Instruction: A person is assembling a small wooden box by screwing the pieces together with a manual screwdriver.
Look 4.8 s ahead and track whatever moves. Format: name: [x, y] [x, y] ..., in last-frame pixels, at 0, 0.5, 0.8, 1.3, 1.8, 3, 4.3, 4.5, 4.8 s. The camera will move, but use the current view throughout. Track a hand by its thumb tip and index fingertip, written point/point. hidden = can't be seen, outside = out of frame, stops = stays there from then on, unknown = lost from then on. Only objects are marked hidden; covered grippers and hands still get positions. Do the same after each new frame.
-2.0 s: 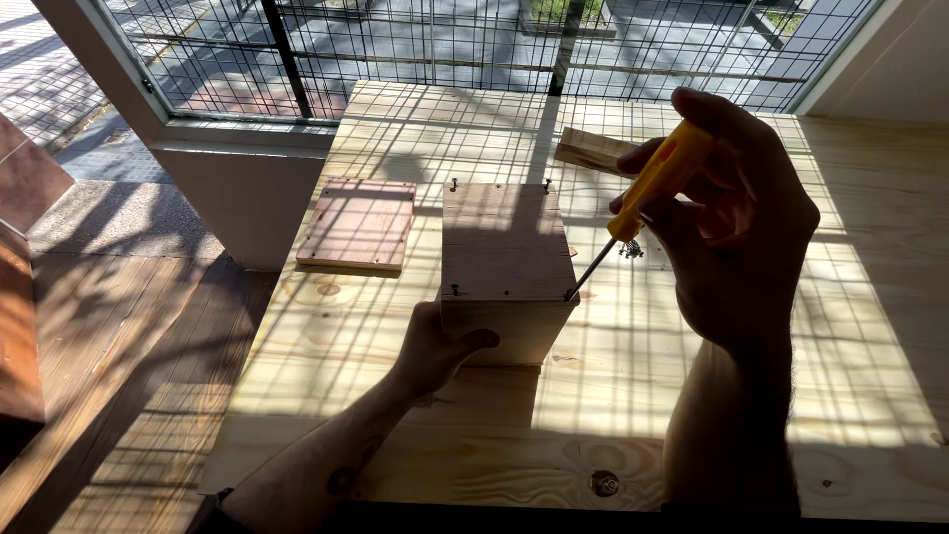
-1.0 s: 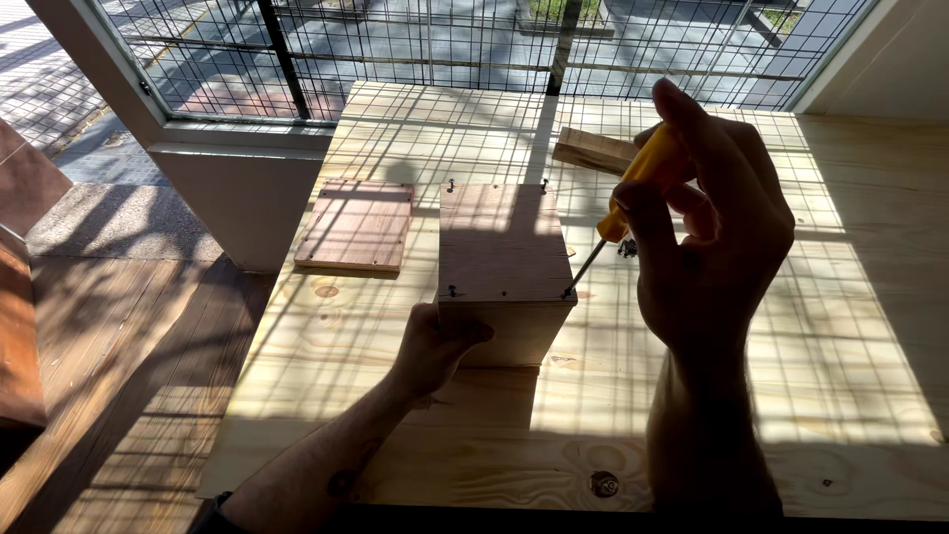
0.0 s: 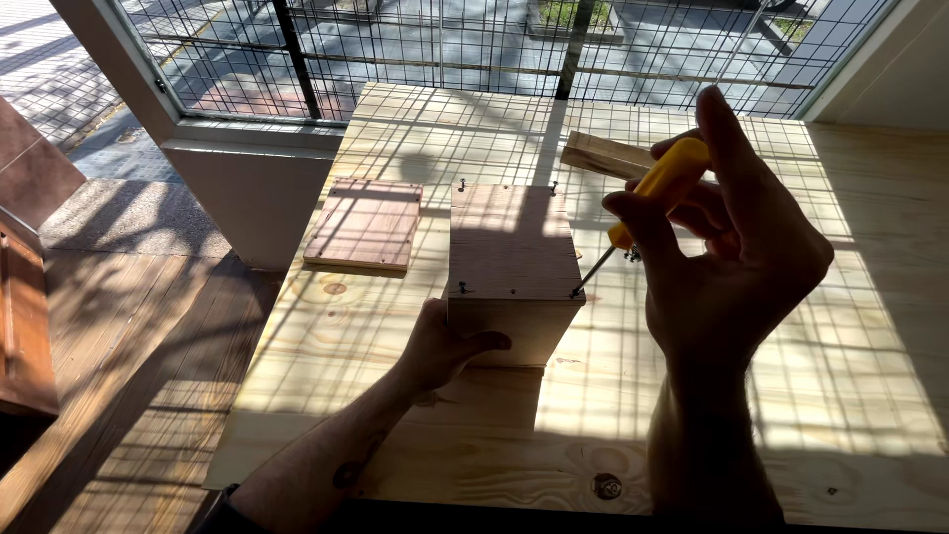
yellow-handled screwdriver: [644, 205] [641, 208] [642, 201] [640, 213] [656, 198] [640, 200] [640, 215] [629, 221] [631, 221]
left hand: [509, 343]/[460, 341] [508, 343]/[457, 346] [506, 339]/[453, 342] [506, 336]/[490, 338] [508, 336]/[478, 344] [508, 336]/[481, 344] [508, 338]/[484, 343] [508, 338]/[474, 343] [508, 337]/[486, 340]
right hand: [605, 185]/[715, 108] [636, 173]/[688, 120] [704, 167]/[665, 109] [632, 155]/[671, 107] [626, 156]/[720, 78] [626, 179]/[689, 115] [664, 162]/[672, 97] [671, 194]/[642, 145] [610, 187]/[669, 138]

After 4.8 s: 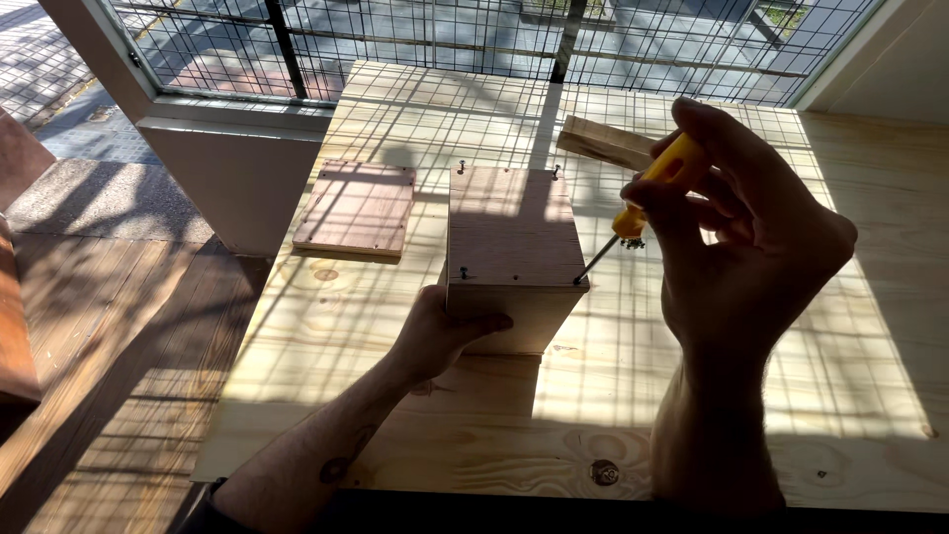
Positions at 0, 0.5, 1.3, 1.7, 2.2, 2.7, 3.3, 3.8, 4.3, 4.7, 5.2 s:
yellow-handled screwdriver: [644, 205] [651, 196] [644, 203] [656, 191] [660, 189] [659, 189] [654, 182] [646, 199] [638, 219] [631, 237] hidden
small wooden box: [515, 261] [515, 260] [516, 261] [515, 260] [516, 259] [517, 259] [542, 245] [542, 245] [515, 246] [525, 276] [506, 241]
left hand: [505, 325]/[483, 328] [508, 324]/[471, 332] [506, 325]/[471, 328] [507, 324]/[453, 327] [507, 326]/[460, 329] [506, 325]/[463, 329] [394, 260]/[395, 223] [769, 108]/[771, 130] [793, 75]/[759, 126] [774, 154]/[805, 181] [756, 103]/[822, 103]
right hand: [622, 168]/[687, 116] [640, 153]/[717, 101] [643, 151]/[684, 79] [672, 143]/[714, 95] [705, 143]/[703, 89] [720, 140]/[696, 86] [634, 168]/[693, 87] [639, 180]/[723, 148] [562, 303]/[549, 246] [565, 308]/[556, 234] [570, 306]/[547, 226]

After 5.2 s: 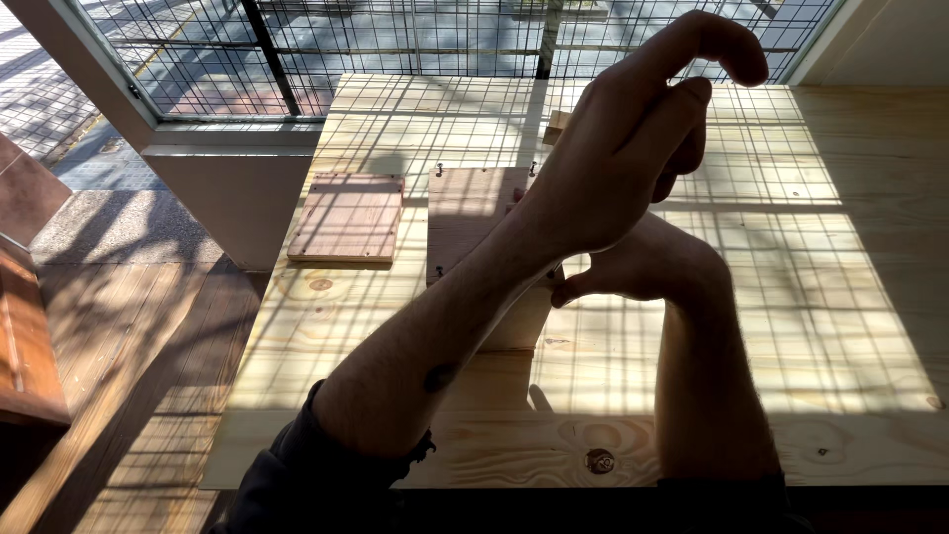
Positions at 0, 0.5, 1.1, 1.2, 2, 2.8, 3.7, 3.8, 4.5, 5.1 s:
yellow-handled screwdriver: hidden hidden [446, 198] [410, 211] [372, 210] [369, 213] [412, 208] [407, 200] [413, 214] [432, 227]
small wooden box: [474, 242] [473, 243] [492, 264] [493, 263] [486, 262] [488, 262] [483, 264] [484, 259] [470, 263] [474, 261]
left hand: [692, 91]/[753, 87] [631, 66]/[670, 79] outside/[459, 21] [321, 18]/[382, 34] [265, 62]/[320, 62] [253, 71]/[315, 72] [419, 71]/[410, 77] [411, 79]/[416, 74] [388, 36]/[406, 136] [453, 73]/[499, 72]
right hand: [550, 301]/[525, 224] [550, 303]/[546, 263] [549, 307]/[508, 209] [548, 308]/[509, 209] [550, 307]/[507, 209] [552, 309]/[508, 211] [554, 313]/[498, 209] [542, 299]/[500, 202] [473, 302]/[456, 197] [473, 301]/[460, 196]

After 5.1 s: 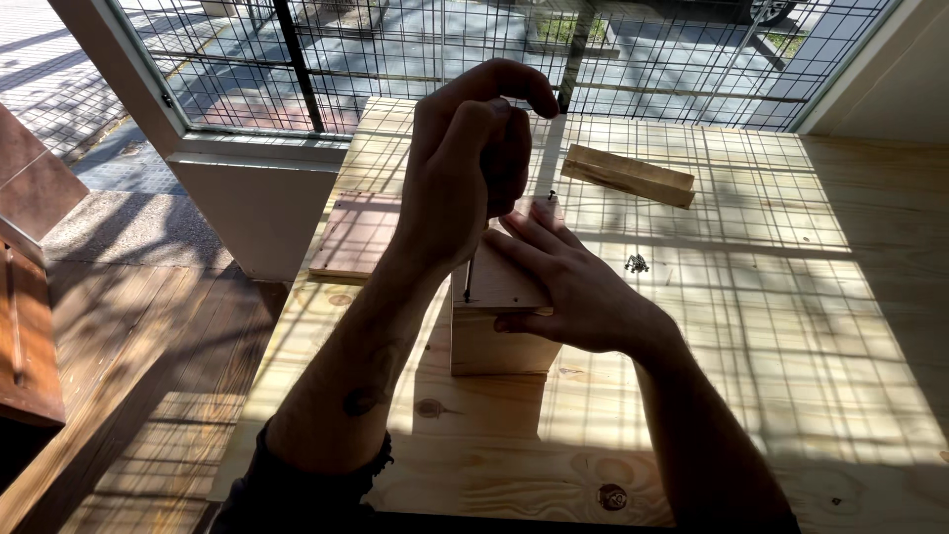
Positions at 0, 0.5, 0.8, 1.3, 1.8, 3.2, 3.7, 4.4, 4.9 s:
yellow-handled screwdriver: [473, 255] [467, 286] [472, 251] [468, 282] [471, 196] [466, 235] [460, 199] [471, 208] [462, 238]
left hand: [505, 117]/[548, 118] [474, 131]/[503, 80] [532, 170]/[555, 176] [481, 59]/[517, 61] [481, 100]/[513, 65] [473, 80]/[512, 89] [484, 102]/[505, 81] [489, 63]/[524, 110] [490, 106]/[508, 145]

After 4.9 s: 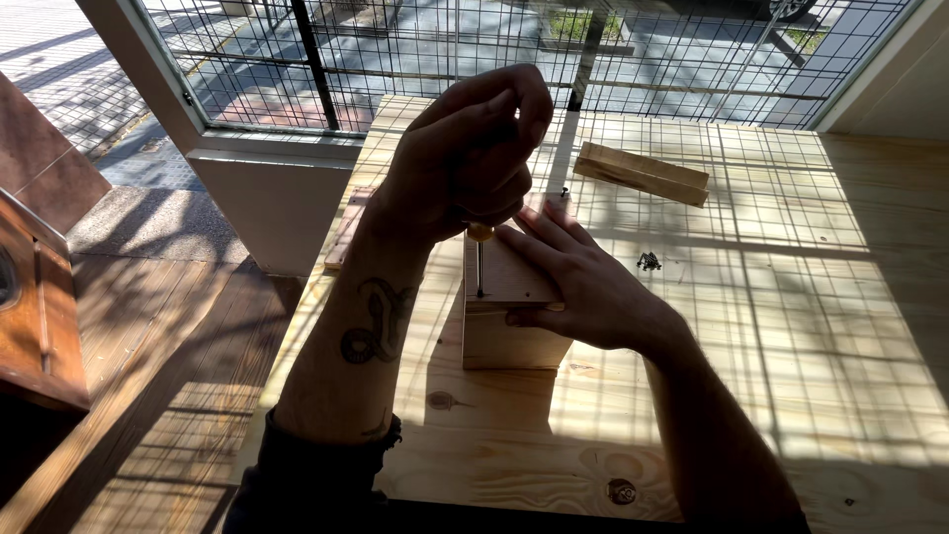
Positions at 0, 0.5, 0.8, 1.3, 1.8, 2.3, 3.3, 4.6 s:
yellow-handled screwdriver: [480, 228] [487, 237] [482, 268] [481, 221] [493, 211] [485, 163] [531, 295] [641, 212]
small wooden box: [515, 283] [515, 285] [517, 284] [514, 283] [513, 282] [521, 282] [546, 289] [535, 254]
left hand: [511, 99]/[527, 138] [529, 104]/[547, 166] [460, 80]/[504, 72] [512, 99]/[529, 105] [519, 109]/[556, 79] [473, 96]/[501, 110] [524, 502]/[567, 444] [469, 175]/[464, 195]
right hand: [508, 320]/[499, 222] [505, 321]/[494, 224] [507, 322]/[502, 222] [507, 319]/[498, 224] [507, 318]/[500, 221] [507, 320]/[502, 221] [604, 290]/[500, 258] [607, 240]/[639, 235]

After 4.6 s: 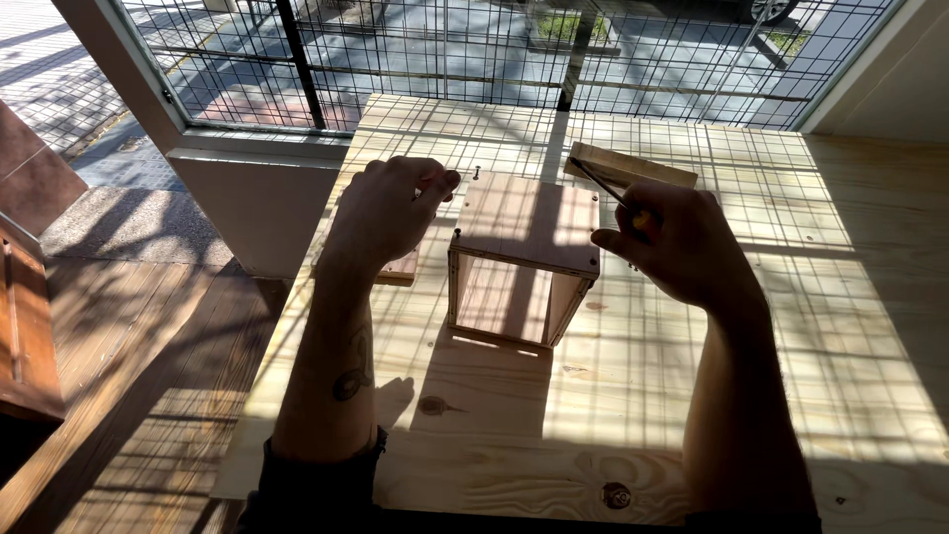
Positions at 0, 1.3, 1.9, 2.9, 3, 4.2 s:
yellow-handled screwdriver: [632, 212] [631, 219] [687, 189] [702, 182] [695, 182] [667, 185]
small wooden box: [525, 255] [530, 258] [530, 264] [539, 269] stops
left hand: [458, 174]/[453, 195] [498, 241]/[467, 279] [534, 208]/[523, 183] [530, 239]/[543, 194] stops
right hand: [598, 240]/[630, 236] [594, 226]/[583, 204] [688, 180]/[697, 167] [718, 155]/[763, 94] [709, 161]/[750, 95] [683, 172]/[715, 103]

